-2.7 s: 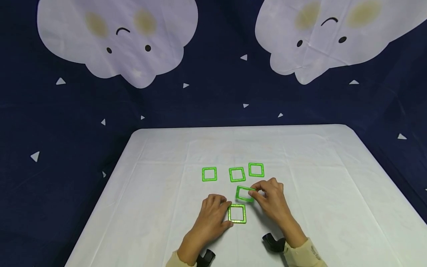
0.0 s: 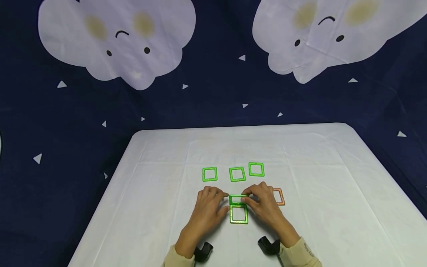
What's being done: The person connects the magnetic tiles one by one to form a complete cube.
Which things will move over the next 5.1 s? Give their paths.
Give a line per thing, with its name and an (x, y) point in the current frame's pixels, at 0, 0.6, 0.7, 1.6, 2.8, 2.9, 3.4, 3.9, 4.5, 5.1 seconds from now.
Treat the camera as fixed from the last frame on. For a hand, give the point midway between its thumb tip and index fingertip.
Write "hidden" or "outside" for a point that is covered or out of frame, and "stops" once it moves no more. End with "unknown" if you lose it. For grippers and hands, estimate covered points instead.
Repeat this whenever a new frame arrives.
green square magnetic tile: (238, 200) (239, 200) (239, 200) (242, 198) (234, 204) (234, 204) (232, 206) (230, 207) stops
left hand: (229, 202) (235, 196) (236, 196) (243, 195) (233, 201) (232, 202) (231, 205) (230, 208) stops
right hand: (242, 199) (243, 198) (243, 198) (247, 196) (258, 187) (259, 186) (262, 184) (264, 174) (261, 163) (261, 165)

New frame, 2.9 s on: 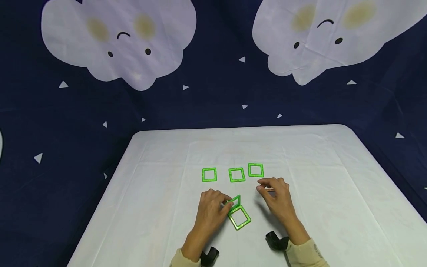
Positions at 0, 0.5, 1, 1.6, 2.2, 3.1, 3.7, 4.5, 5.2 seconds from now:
right hand: (259, 186) (262, 184) (264, 174) (261, 164) (261, 165) (260, 167) (262, 167) (264, 169) (261, 177)

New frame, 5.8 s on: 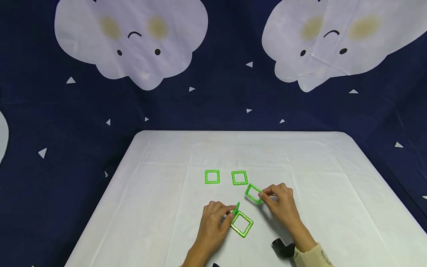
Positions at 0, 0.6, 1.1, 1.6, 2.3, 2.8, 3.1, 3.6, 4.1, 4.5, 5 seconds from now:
green square magnetic tile: (236, 211) (235, 211) (235, 212) (235, 212) (236, 212) (235, 214) (235, 215) (235, 217) (235, 217) stops
green square magnetic tile: (254, 194) (251, 200) (250, 206) (247, 209) (246, 209) (246, 209) (246, 208) (244, 208) stops
left hand: (236, 212) (235, 211) (235, 211) (234, 211) (234, 212) (233, 210) (234, 208) (236, 203) (238, 203) (239, 204) (238, 206)
right hand: (262, 196) (258, 203) (256, 208) (254, 211) (252, 213) (251, 210) (250, 209) (249, 208) (247, 207) (247, 204) (256, 188)

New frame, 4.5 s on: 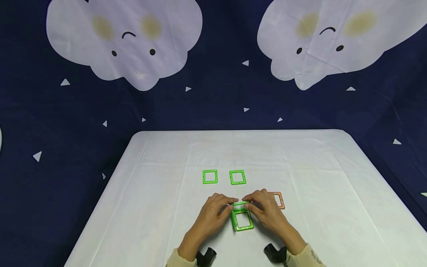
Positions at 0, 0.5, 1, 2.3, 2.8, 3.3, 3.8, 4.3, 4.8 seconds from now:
green square magnetic tile: (234, 218) (234, 220) (232, 223) (232, 225) stops
green square magnetic tile: (241, 207) (239, 208) (235, 208) (231, 209) stops
left hand: (236, 204) (235, 207) (232, 208) (231, 211) stops
right hand: (245, 204) (254, 188) (249, 175) (241, 174) (241, 175) (242, 173) (244, 175) (246, 175) (250, 179)

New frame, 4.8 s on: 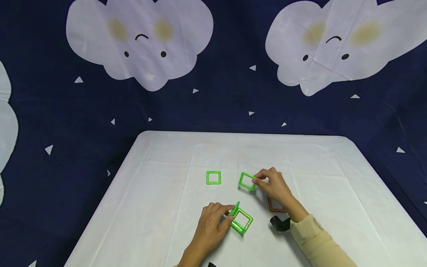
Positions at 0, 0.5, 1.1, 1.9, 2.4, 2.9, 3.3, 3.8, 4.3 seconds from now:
green square magnetic tile: (236, 226) (236, 226) (236, 226) (237, 225) (237, 225) (238, 225) (239, 225) (240, 226) (245, 228)
green square magnetic tile: (248, 182) (250, 189) (250, 198) (248, 206) stops
right hand: (254, 181) (256, 190) (256, 200) (255, 207) (253, 210) (252, 211) (252, 210) (252, 209) (251, 206)

